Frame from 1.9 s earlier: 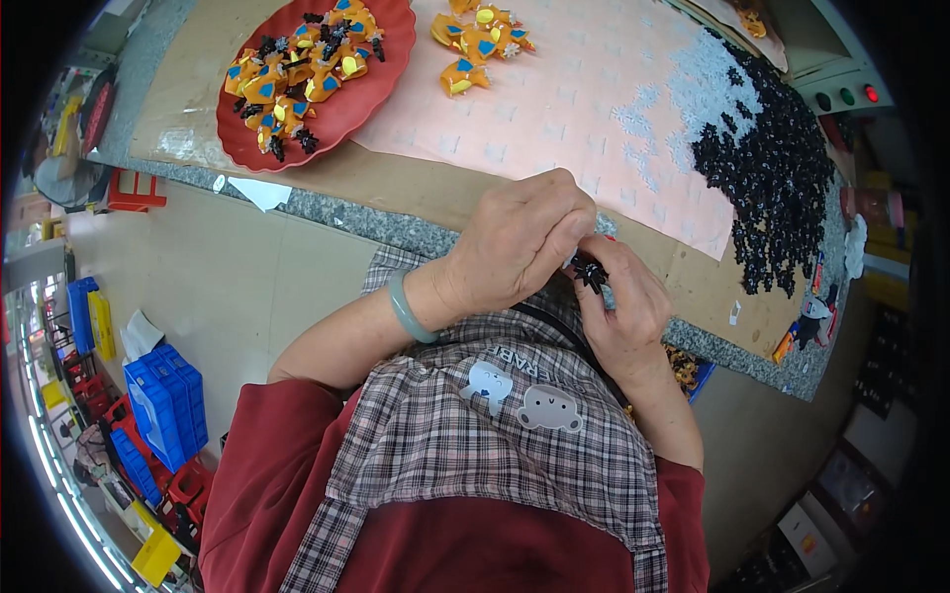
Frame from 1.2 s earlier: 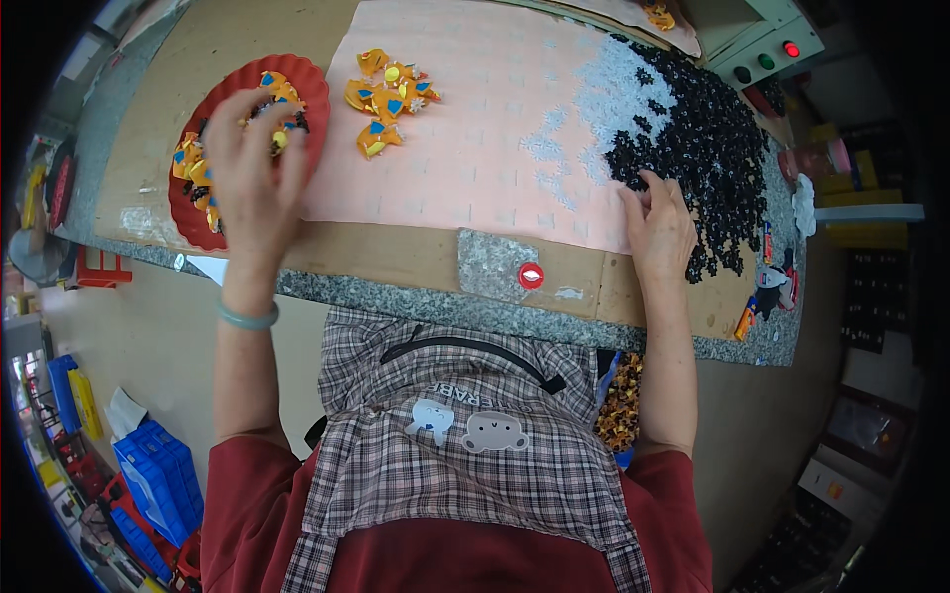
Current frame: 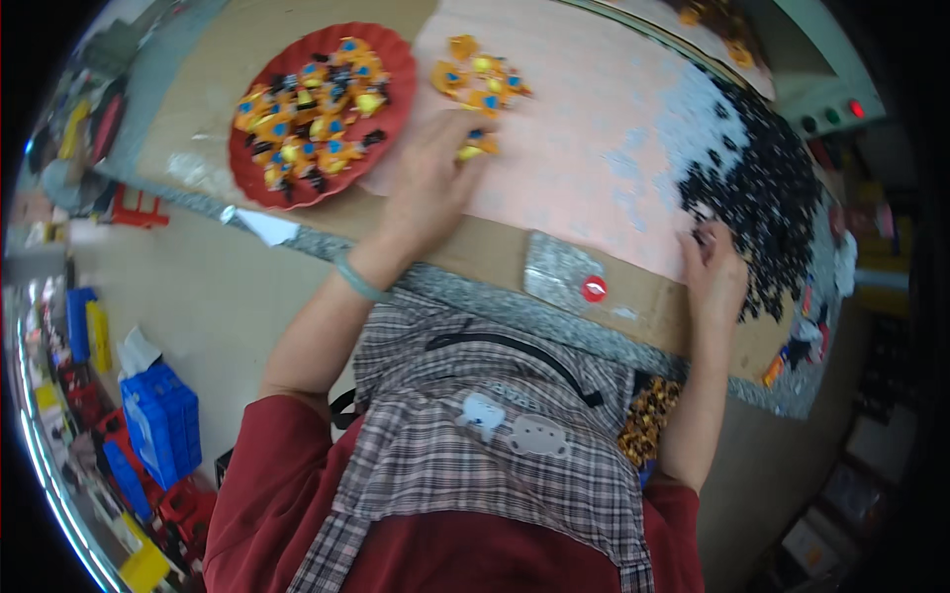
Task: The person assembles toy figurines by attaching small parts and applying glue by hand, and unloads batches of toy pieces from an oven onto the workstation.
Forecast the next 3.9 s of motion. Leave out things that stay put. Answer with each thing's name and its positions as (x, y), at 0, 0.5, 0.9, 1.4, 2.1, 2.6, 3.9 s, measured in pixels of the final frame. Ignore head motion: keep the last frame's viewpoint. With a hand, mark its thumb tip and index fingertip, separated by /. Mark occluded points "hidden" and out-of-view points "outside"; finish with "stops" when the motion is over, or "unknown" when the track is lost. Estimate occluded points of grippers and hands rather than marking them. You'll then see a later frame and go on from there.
orange dragon figurine: (475, 144) (507, 186) (519, 214) (541, 254) (544, 256) (556, 268) (545, 264)
black spiky plastic part: (701, 234) (710, 242) (683, 264) (637, 291) (622, 296) (640, 289) (567, 312)
left hand: (476, 155)/(485, 126) (497, 177)/(526, 155) (529, 223)/(544, 185) (562, 281)/(579, 223) (557, 287)/(587, 242) (567, 255)/(594, 247) (583, 261)/(576, 268)
right hand: (687, 237)/(700, 233) (706, 246)/(713, 236) (681, 267)/(682, 252) (636, 296)/(637, 285) (620, 299)/(620, 285) (642, 289)/(639, 273) (571, 317)/(571, 297)

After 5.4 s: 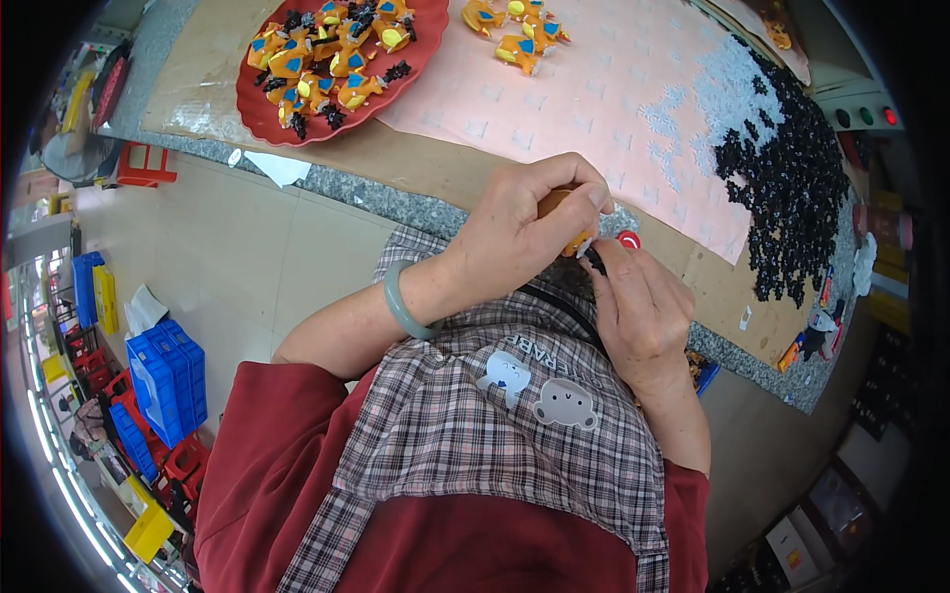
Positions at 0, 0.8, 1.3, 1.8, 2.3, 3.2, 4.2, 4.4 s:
orange dragon figurine: (563, 215) (549, 216) (531, 211) (515, 222) (511, 197) (278, 32) stops
orange dragon figurine: (518, 52) (518, 52) (518, 52) (518, 52) (518, 52) (518, 52) (546, 168) (552, 172)
black spiky plastic part: (594, 259) (581, 274) (569, 269) (542, 270) (547, 211) hidden hidden hidden
black spiky plastic part: hidden hidden hidden hidden hidden (752, 261) (666, 256) (666, 259)
left hand: (598, 193)/(601, 212) (591, 204)/(580, 211) (576, 204)/(567, 208) (567, 202)/(547, 229) (531, 153)/(532, 157) (484, 54)/(500, 29) (562, 199)/(581, 145) (571, 208)/(592, 161)
right hand: (602, 267)/(604, 240) (587, 268)/(587, 239) (580, 265)/(580, 238) (555, 295)/(561, 277) (638, 269)/(654, 247) (757, 268)/(765, 260) (662, 267)/(661, 237) (661, 269)/(660, 240)

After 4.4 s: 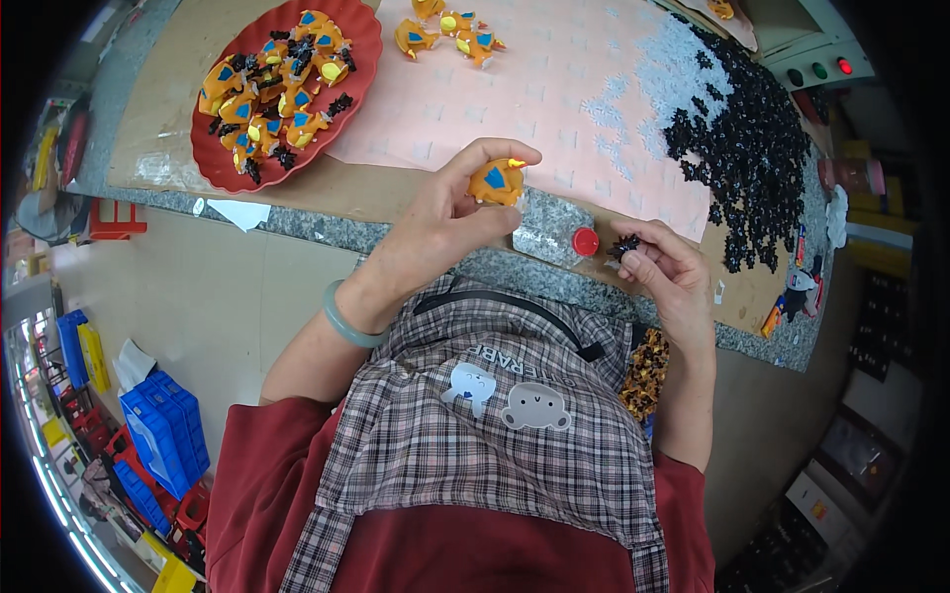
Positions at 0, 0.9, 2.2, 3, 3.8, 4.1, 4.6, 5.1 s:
orange dragon figurine: (496, 182) (550, 254) (525, 228) (525, 245) (525, 223) (514, 221) (224, 73) (212, 95)
black spiky plastic part: (625, 248) (590, 249) (615, 246) (566, 257) (551, 266) (425, 166) (256, 62) hidden
black spiky plastic part: hidden hidden hidden hidden hidden hidden (688, 170) (687, 203)
left hand: (519, 215)/(534, 165) (579, 265)/(571, 246) (529, 188)/(564, 204) (558, 205)/(556, 241) (557, 210)/(544, 230) (550, 206)/(534, 227) (244, 65)/(239, 45) (464, 40)/(477, 2)
right hand: (621, 258)/(616, 230) (590, 258)/(594, 231) (623, 247)/(624, 240) (565, 263)/(562, 242) (557, 271)/(555, 246) (542, 274)/(544, 246) (696, 189)/(701, 174) (698, 202)/(694, 187)

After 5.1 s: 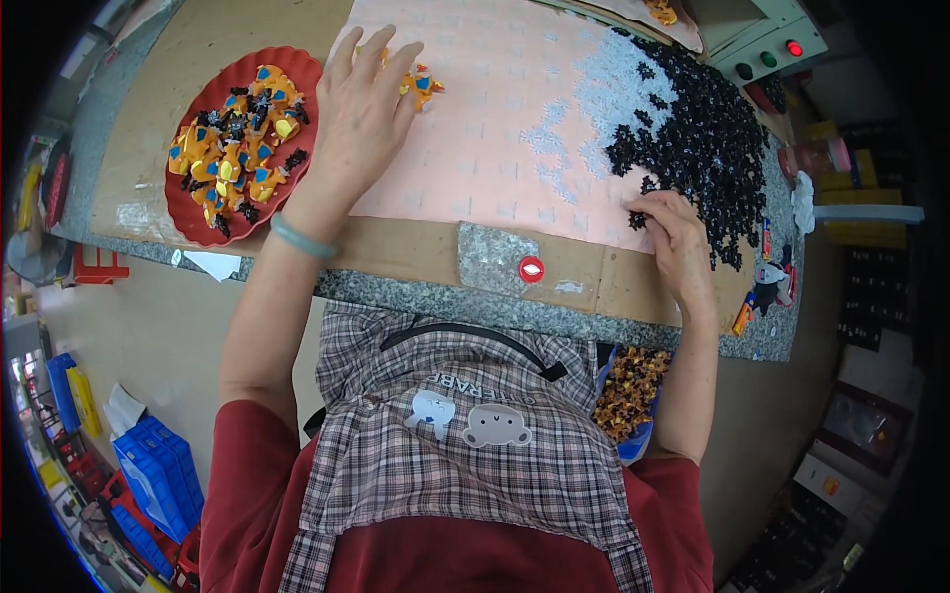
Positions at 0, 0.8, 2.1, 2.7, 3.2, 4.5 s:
orange dragon figurine: hidden hidden (472, 207) (475, 246) (483, 262) (478, 253)
black spiky plastic part: (638, 218) (633, 219) (572, 261) (545, 273) (563, 271) (508, 297)
left hand: (406, 86)/(415, 47) (427, 106)/(439, 83) (456, 192)/(491, 169) (470, 238)/(518, 214) (497, 235)/(526, 239) (511, 241)/(507, 256)
right hand: (649, 215)/(644, 201) (641, 226)/(648, 210) (576, 265)/(568, 250) (558, 276)/(545, 261) (566, 271)/(559, 257) (518, 303)/(508, 280)

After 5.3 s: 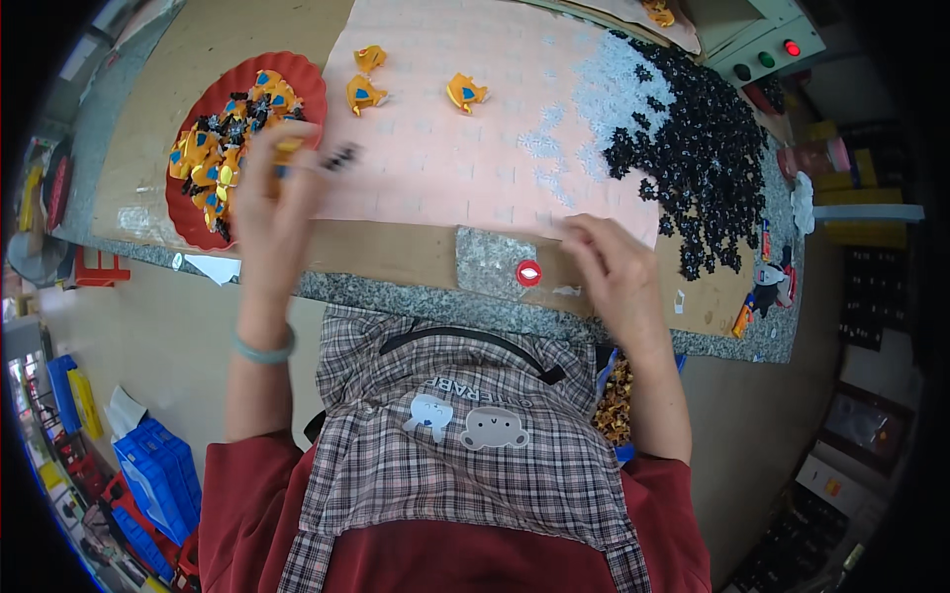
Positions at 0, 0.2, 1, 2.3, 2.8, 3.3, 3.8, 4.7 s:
orange dragon figurine: (287, 160) (185, 142) (181, 156) stops
orange dragon figurine: (465, 93) (465, 93) (470, 92) (488, 227) (479, 233) (473, 238) (485, 251) (473, 279)
black spiky plastic part: (341, 156) (208, 125) hidden hidden hidden hidden hidden hidden
black spiky plastic part: hidden hidden (626, 200) (582, 263) (563, 270) (554, 274) (544, 274) (535, 285)
left hand: (311, 150)/(312, 135) (200, 129)/(186, 109) (470, 106)/(478, 72) (472, 221)/(498, 199) (462, 221)/(491, 209) (453, 211)/(482, 200) (471, 240)/(497, 225) (496, 236)/(508, 254)
right hand: (573, 241)/(574, 215) (624, 199)/(636, 183) (634, 209)/(637, 199) (578, 267)/(576, 253) (561, 275)/(556, 257) (560, 275)/(551, 261) (558, 276)/(547, 264) (529, 289)/(526, 272)

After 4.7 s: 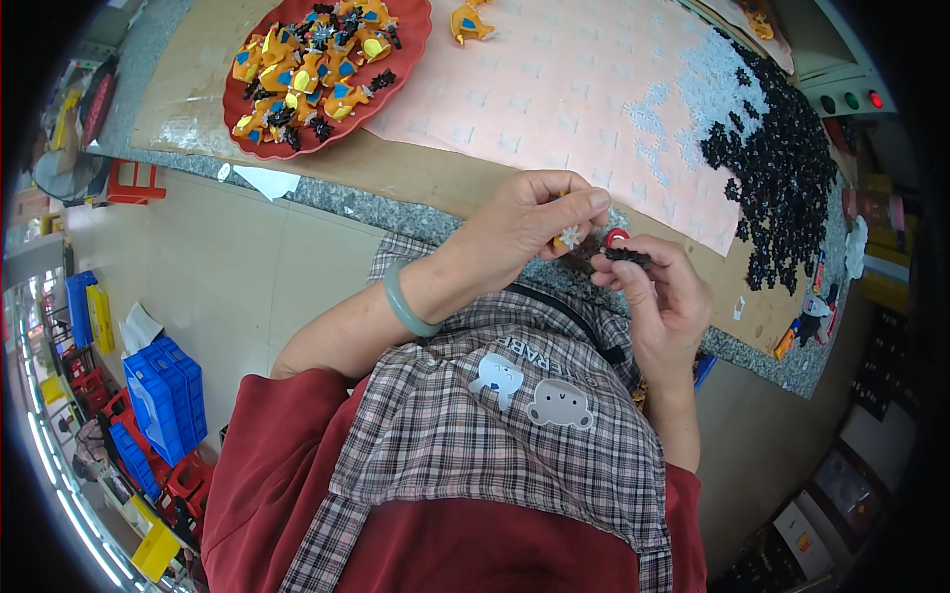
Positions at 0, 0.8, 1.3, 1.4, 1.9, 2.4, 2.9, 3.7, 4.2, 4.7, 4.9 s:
orange dragon figurine: (564, 237) (562, 216) (570, 224) (570, 227) (574, 222) (462, 128) (371, 89) (250, 58) stops
orange dragon figurine: (469, 25) (469, 25) (469, 25) (469, 25) (469, 25) (469, 25) (469, 25) (521, 62) (543, 129) (567, 182) (563, 191)
black spiky plastic part: (626, 256) (582, 270) (580, 277) (579, 279) (578, 276) (514, 162) hidden hidden hidden hidden hidden
black spiky plastic part: hidden hidden hidden hidden hidden hidden (729, 192) (716, 207) (683, 233) (647, 247) (636, 247)
left hand: (599, 198)/(604, 219) (603, 212)/(585, 228) (608, 218)/(586, 227) (608, 224)/(586, 232) (605, 215)/(587, 227) (494, 123)/(498, 122) (355, 19)/outside (518, 68)/(534, 39) (553, 146)/(569, 119) (571, 179)/(587, 161) (571, 177)/(594, 173)
right hand: (620, 260)/(619, 242) (578, 279)/(586, 250) (581, 285)/(590, 255) (580, 286)/(589, 256) (586, 284)/(589, 252) (635, 240)/(639, 222) (730, 201)/(736, 188) (715, 210)/(725, 203) (676, 238)/(676, 225) (646, 255)/(648, 233) (639, 252)/(639, 233)

